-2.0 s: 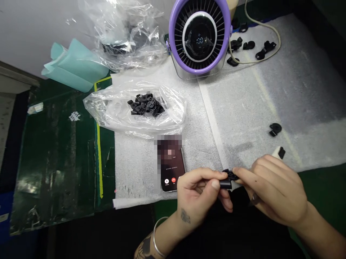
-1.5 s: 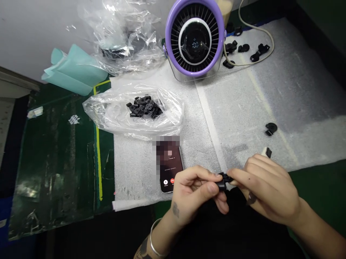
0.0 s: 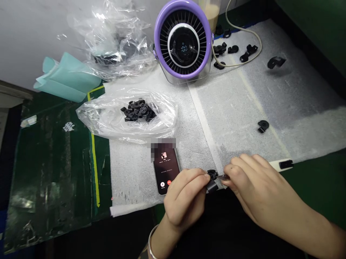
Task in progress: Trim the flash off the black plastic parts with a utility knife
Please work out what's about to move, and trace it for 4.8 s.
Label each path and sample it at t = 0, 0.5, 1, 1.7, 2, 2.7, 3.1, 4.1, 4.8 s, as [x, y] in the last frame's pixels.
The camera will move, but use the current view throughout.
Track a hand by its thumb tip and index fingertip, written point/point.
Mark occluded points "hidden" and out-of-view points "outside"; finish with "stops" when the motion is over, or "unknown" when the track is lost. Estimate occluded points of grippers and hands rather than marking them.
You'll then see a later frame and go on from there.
white and black utility knife: [275, 167] [250, 186] [242, 182] [216, 181] [235, 175] [252, 169] [257, 168] [214, 196] [265, 175]
black plastic part: [213, 181] [218, 185] [209, 189] [190, 193] [190, 195] [189, 205] [191, 212] [186, 202] [191, 204]
left hand: [203, 180]/[211, 181] [212, 185]/[220, 186] [207, 189]/[212, 182] [187, 194]/[191, 194] [186, 194]/[191, 194] [190, 203]/[194, 204] [193, 214]/[197, 209] [184, 203]/[184, 208] [186, 205]/[187, 209]
right hand: [229, 174]/[226, 179] [226, 183]/[226, 192] [229, 189]/[218, 201] [215, 186]/[207, 191] [196, 200]/[208, 189] [190, 212]/[212, 206] [191, 225]/[215, 205] [199, 219]/[201, 200] [198, 201]/[210, 206]

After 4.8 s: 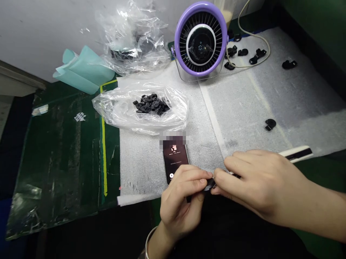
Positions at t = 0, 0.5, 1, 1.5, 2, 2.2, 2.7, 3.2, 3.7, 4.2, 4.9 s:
white and black utility knife: [282, 156] [287, 156] [287, 157] [289, 157] [290, 156] [290, 156] [269, 153] [255, 184] [260, 176] [249, 195] [311, 148]
black plastic part: [209, 184] [210, 182] [211, 182] [211, 181] [212, 181] [212, 180] [212, 178] [207, 170] [205, 171] [218, 169] hidden
left hand: [202, 187]/[208, 187] [205, 185]/[211, 185] [205, 185]/[211, 184] [205, 183]/[211, 184] [206, 184]/[213, 183] [206, 182]/[212, 183] [208, 183]/[214, 180] [209, 168]/[207, 167] [202, 172]/[207, 175] [217, 168]/[220, 169] [145, 96]/[146, 96]
right hand: [217, 181]/[227, 188] [223, 173]/[224, 181] [226, 171]/[225, 179] [227, 170]/[225, 178] [229, 169]/[226, 179] [229, 167]/[225, 175] [218, 187]/[214, 177] [233, 174]/[229, 181] [230, 170]/[230, 171] [234, 184]/[225, 189] [267, 128]/[270, 129]

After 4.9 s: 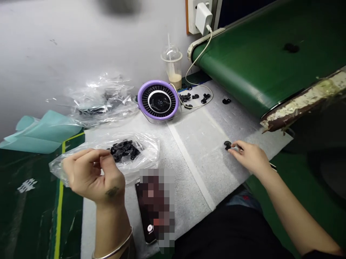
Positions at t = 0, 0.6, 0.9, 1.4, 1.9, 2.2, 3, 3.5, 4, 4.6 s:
white and black utility knife: [259, 158] [199, 151] [154, 157] [157, 155] [164, 150] [162, 148] [169, 148] [171, 148] stops
black plastic part: [228, 145] [181, 156] [134, 156] [133, 157] [136, 158] [133, 157] [133, 159] [136, 159] stops
left hand: [111, 156]/[113, 156] [117, 164]/[124, 164] [128, 162]/[136, 158] [142, 161]/[144, 150] [141, 165]/[148, 163] [145, 161]/[149, 156] [145, 166]/[147, 158] stops
right hand: [228, 149]/[231, 148] [183, 150]/[191, 149] [133, 149]/[152, 149] [147, 150]/[149, 150] [146, 162]/[148, 160] [157, 155]/[155, 148] [150, 163]/[155, 164] [153, 158]/[158, 162] stops

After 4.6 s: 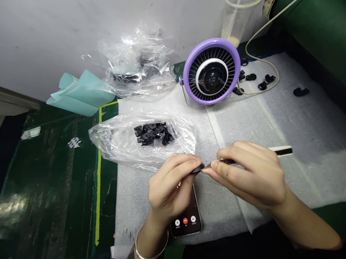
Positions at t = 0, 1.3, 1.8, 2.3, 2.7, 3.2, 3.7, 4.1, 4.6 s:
white and black utility knife: [246, 159] [221, 158] [250, 144] [251, 144] [229, 141] [227, 143] [228, 146] [226, 150] [239, 153]
black plastic part: [198, 168] [196, 167] [200, 162] [199, 160] [195, 161] [197, 163] [199, 166] [190, 166] [188, 165]
left hand: [193, 168]/[204, 165] [195, 169]/[202, 160] [197, 165]/[203, 154] [195, 166]/[202, 152] [189, 167]/[194, 154] [191, 170]/[194, 151] [192, 173]/[194, 155] [185, 168]/[192, 157] [186, 168]/[188, 157]
right hand: [209, 166]/[216, 174] [207, 173]/[227, 170] [201, 173]/[213, 168] [200, 170]/[214, 167] [207, 153]/[215, 135] [212, 145]/[214, 139] [207, 154]/[215, 142] [211, 152]/[207, 142] [218, 160]/[206, 166]

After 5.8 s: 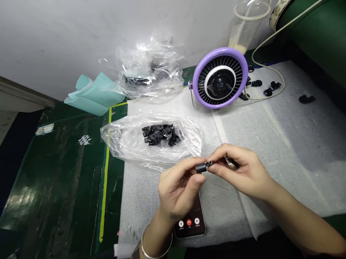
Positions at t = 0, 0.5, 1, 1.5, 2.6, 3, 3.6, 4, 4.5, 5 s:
white and black utility knife: [230, 161] [236, 157] [246, 146] hidden [227, 160] [247, 164] [249, 164] [249, 164] [250, 164] [269, 155]
black plastic part: [204, 167] [208, 175] hidden hidden hidden hidden hidden hidden hidden hidden
black plastic part: hidden hidden hidden outside [193, 179] [199, 178] [203, 178] [203, 178] [205, 177] [208, 177]
left hand: [203, 173]/[207, 162] [195, 181]/[208, 179] [159, 137]/[151, 129] [166, 150]/[169, 145] [195, 168]/[205, 166] [193, 171]/[205, 169] [194, 172]/[207, 172] [194, 171]/[208, 172] [194, 172]/[207, 171] [194, 172]/[209, 172]
right hand: [207, 167]/[210, 169] [212, 180]/[216, 174] [210, 156]/[224, 154] outside [214, 171]/[213, 159] [208, 181]/[216, 177] [209, 180]/[218, 179] [209, 177]/[218, 178] [210, 177]/[220, 179] [213, 179]/[222, 180]

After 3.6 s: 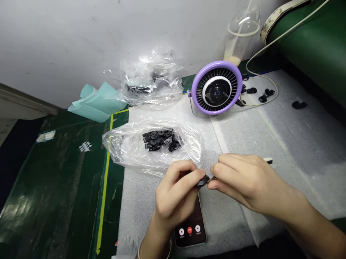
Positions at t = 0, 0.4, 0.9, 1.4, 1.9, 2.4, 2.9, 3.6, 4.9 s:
white and black utility knife: [246, 168] [246, 167] [247, 167] [264, 159] [227, 160] [240, 156] [251, 158] [250, 159] [240, 160]
black plastic part: [203, 181] [203, 181] [204, 180] [207, 180] [200, 172] [197, 167] [204, 169] [202, 167] [204, 170]
left hand: [194, 177]/[207, 176] [194, 176]/[207, 176] [194, 177]/[206, 175] [194, 177]/[209, 177] [197, 176]/[205, 168] [194, 173]/[195, 158] [201, 179]/[207, 161] [200, 177]/[204, 160] [198, 182]/[202, 163]
right hand: [208, 183]/[217, 183] [208, 180]/[217, 182] [209, 180]/[220, 183] [212, 182]/[221, 184] [213, 186]/[215, 164] [226, 159]/[214, 161] [215, 176]/[218, 182] [214, 169]/[215, 179] [214, 183]/[221, 181]

